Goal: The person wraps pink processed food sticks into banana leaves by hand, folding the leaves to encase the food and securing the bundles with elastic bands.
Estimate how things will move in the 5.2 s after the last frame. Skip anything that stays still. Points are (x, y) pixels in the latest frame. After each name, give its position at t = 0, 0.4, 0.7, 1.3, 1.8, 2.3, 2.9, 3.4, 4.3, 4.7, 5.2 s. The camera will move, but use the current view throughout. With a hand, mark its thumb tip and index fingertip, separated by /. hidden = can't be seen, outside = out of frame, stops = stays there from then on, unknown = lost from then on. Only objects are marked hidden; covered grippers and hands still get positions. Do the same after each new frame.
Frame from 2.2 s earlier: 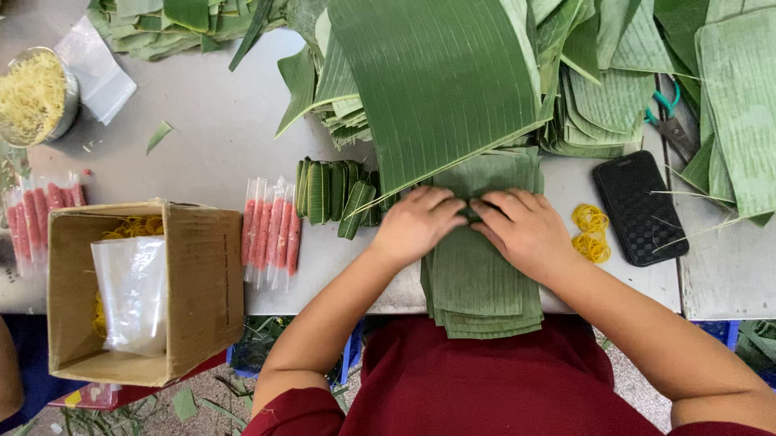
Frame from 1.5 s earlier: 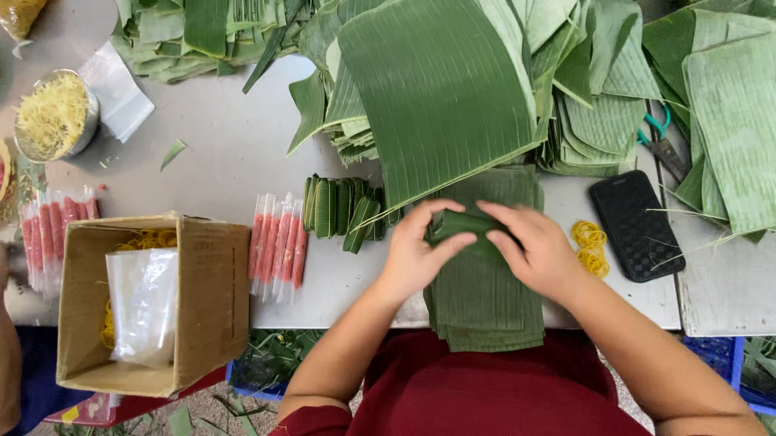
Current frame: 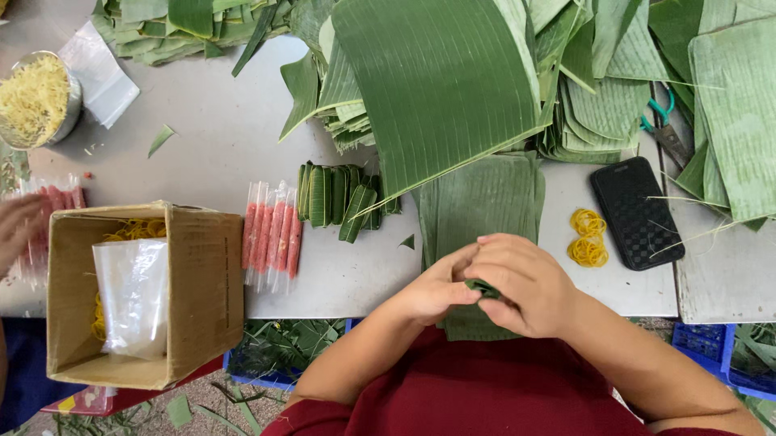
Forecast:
banana leaf roll: (483, 288) (496, 293) (505, 297) (510, 284) (487, 274) (486, 271) (473, 268) (448, 253) (452, 267) (409, 321) (389, 281)
black smartphone: (637, 213) (637, 213) (637, 213) (637, 213) (649, 189) (651, 196) stops
large glossy banana leaf: (434, 87) (434, 87) (434, 87) (434, 87) (434, 87) (434, 87) (434, 87) (434, 87) (434, 87) (434, 87) (486, 61)
left hand: (475, 294)/(498, 247) (479, 283)/(507, 263) (492, 329)/(503, 249) (514, 312)/(509, 245) (500, 312)/(483, 229) (498, 311)/(483, 225) (470, 312)/(487, 225) (448, 303)/(447, 211) (472, 308)/(434, 223) (407, 371)/(416, 271) (349, 252)/(342, 205)
right hand: (476, 299)/(469, 275) (483, 297)/(477, 272) (511, 262)/(495, 263) (546, 259)/(528, 234) (623, 184)/(669, 160) (585, 222)/(589, 214) (507, 262)/(511, 259) (464, 303)/(475, 299) (473, 309)/(450, 259) (451, 282)/(440, 287) (549, 104)/(559, 88)

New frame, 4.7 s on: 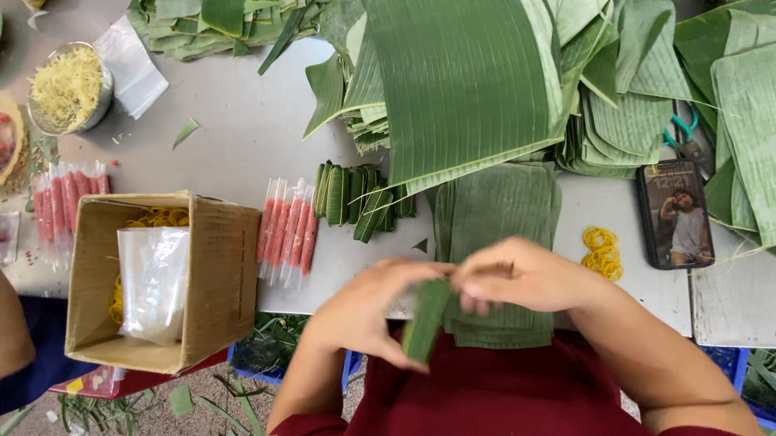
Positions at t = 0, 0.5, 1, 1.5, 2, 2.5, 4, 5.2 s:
banana leaf roll: (426, 321) (408, 279) (392, 244) (379, 212) stops
large glossy banana leaf: (461, 82) (524, 67) (432, 158) (517, 113) (514, 87) stops
banana leaf wrapper: hidden hidden hidden (171, 235) (387, 242) (460, 308) (495, 243) (499, 236)
left hand: (422, 369)/(438, 271) (369, 248)/(366, 202) (394, 189)/(409, 172) (192, 218)/(194, 214) (429, 305)/(431, 291) (439, 249)/(479, 241) (416, 277)/(414, 262) (492, 257)/(486, 249)
right hand: (471, 284)/(459, 289) (586, 113)/(597, 97) (524, 205)/(499, 199) (601, 148)/(601, 145) (497, 243)/(467, 230) (483, 341)/(446, 300) (488, 284)/(477, 250) (507, 264)/(505, 251)

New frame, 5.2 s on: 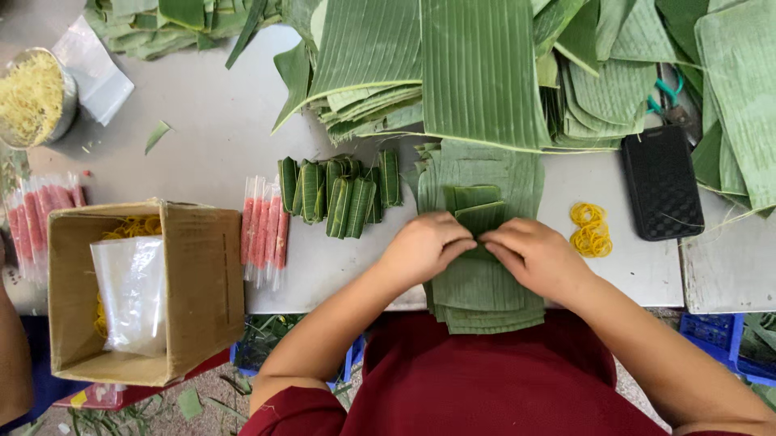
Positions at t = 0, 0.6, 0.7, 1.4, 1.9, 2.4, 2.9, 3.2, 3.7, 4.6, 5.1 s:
banana leaf wrapper: (478, 224) (479, 209) (478, 208) (467, 248) (477, 235) (470, 234) (477, 220) (477, 198) (467, 183) (454, 259) (464, 258)
left hand: (472, 246)/(466, 239) (477, 233)/(479, 220) (470, 233)/(475, 216) (456, 313)/(452, 300) (466, 246)/(464, 234) (464, 253)/(463, 233) (469, 237)/(466, 224) (469, 206)/(468, 191) (465, 199)/(457, 171) (459, 271)/(464, 252) (464, 311)/(456, 218)
right hand: (488, 252)/(486, 239) (493, 240)/(490, 218) (498, 242)/(485, 225) (491, 314)/(481, 257) (486, 255)/(490, 238) (480, 252)/(480, 231) (484, 235)/(482, 211) (485, 219)/(480, 196) (485, 205)/(477, 178) (479, 307)/(456, 262) (478, 300)/(460, 240)

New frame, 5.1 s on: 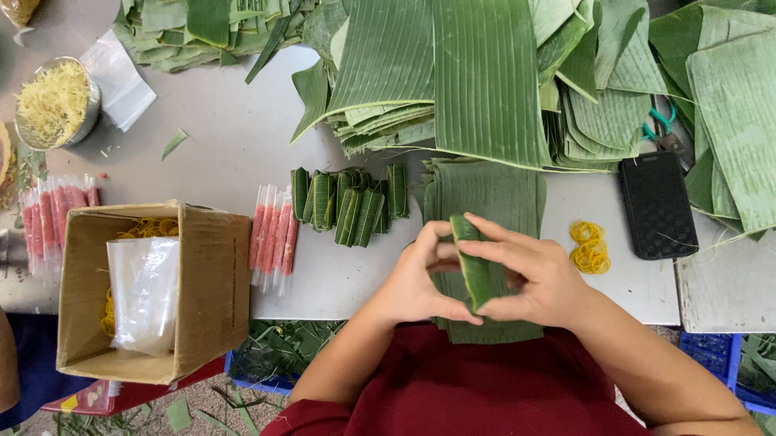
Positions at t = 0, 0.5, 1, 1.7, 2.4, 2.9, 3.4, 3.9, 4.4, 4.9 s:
banana leaf wrapper: (474, 264) (491, 279) (492, 254) (533, 267) (533, 263) (521, 263) (473, 234) (452, 265) (473, 251) (405, 285)
left hand: (473, 315)/(467, 226) (473, 283)/(490, 235) (489, 307)/(482, 226) (508, 306)/(511, 236) (504, 316)/(507, 231) (499, 325)/(516, 230) (467, 283)/(461, 201) (475, 277)/(421, 225) (498, 290)/(463, 209) (411, 320)/(419, 238)
right hand: (486, 306)/(471, 246) (482, 280)/(471, 268) (508, 253)/(499, 227) (525, 251)/(508, 240) (596, 230)/(597, 222) (526, 261)/(522, 253) (483, 289)/(491, 287) (520, 273)/(492, 240) (489, 289)/(471, 248) (492, 234)/(467, 242)

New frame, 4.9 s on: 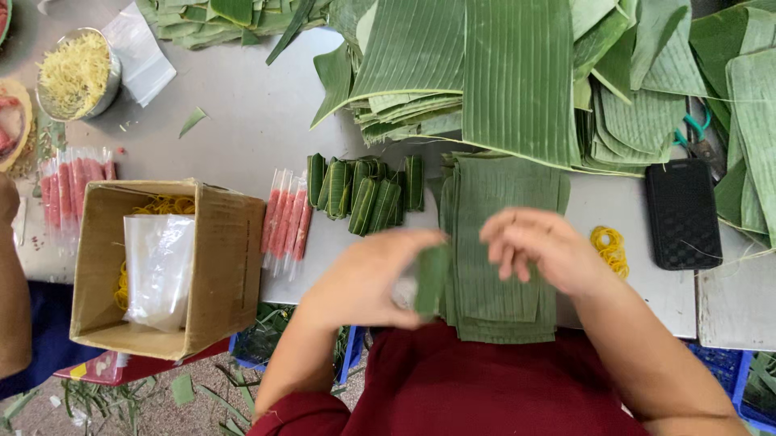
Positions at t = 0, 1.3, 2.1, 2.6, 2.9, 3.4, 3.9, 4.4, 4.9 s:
large glossy banana leaf: (519, 80) (524, 196) (482, 168) (500, 174) outside outside stops
banana leaf wrapper: (430, 281) (392, 219) stops
dark ribbed banana leaf: (412, 48) (412, 48) (412, 48) (412, 48) (412, 48) (422, 26) (511, 148) (481, 182) (424, 147)
left hand: (424, 316)/(437, 234) (462, 234)/(480, 222) (458, 220)/(471, 210) (474, 228)/(483, 204) (446, 205)/(449, 178) (441, 85)/(432, 87) (468, 245)/(468, 208) (322, 188)/(335, 182) (419, 187)/(429, 167)
right hand: (511, 235)/(484, 241) (488, 265)/(497, 245) (560, 261)/(555, 249) (550, 264)/(552, 237) (775, 186)/outside (775, 179)/outside (552, 232)/(531, 216) (609, 210)/(603, 190) (550, 255)/(534, 211)

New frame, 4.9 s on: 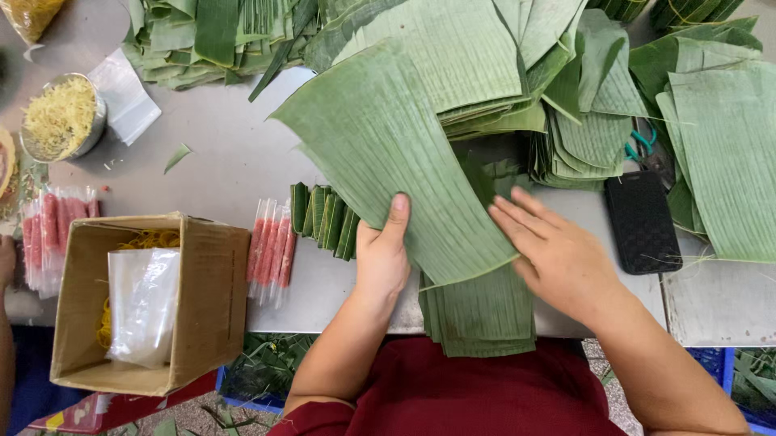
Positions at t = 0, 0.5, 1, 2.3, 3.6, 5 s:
dark ribbed banana leaf: (394, 163) (400, 175) (367, 178) (466, 295) (477, 245) (484, 237)
pink food stick in plastic: hidden hidden hidden (258, 246) (266, 225) hidden
left hand: (394, 201)/(402, 183) (385, 196)/(400, 210) (361, 195)/(370, 175) (469, 258)/(478, 264) (276, 225)/(264, 218) (478, 261)/(477, 248)
right hand: (519, 257)/(499, 216) (590, 283)/(589, 268) (570, 378)/(549, 350) (492, 347)/(475, 297) (460, 295)/(456, 260) (494, 266)/(489, 248)

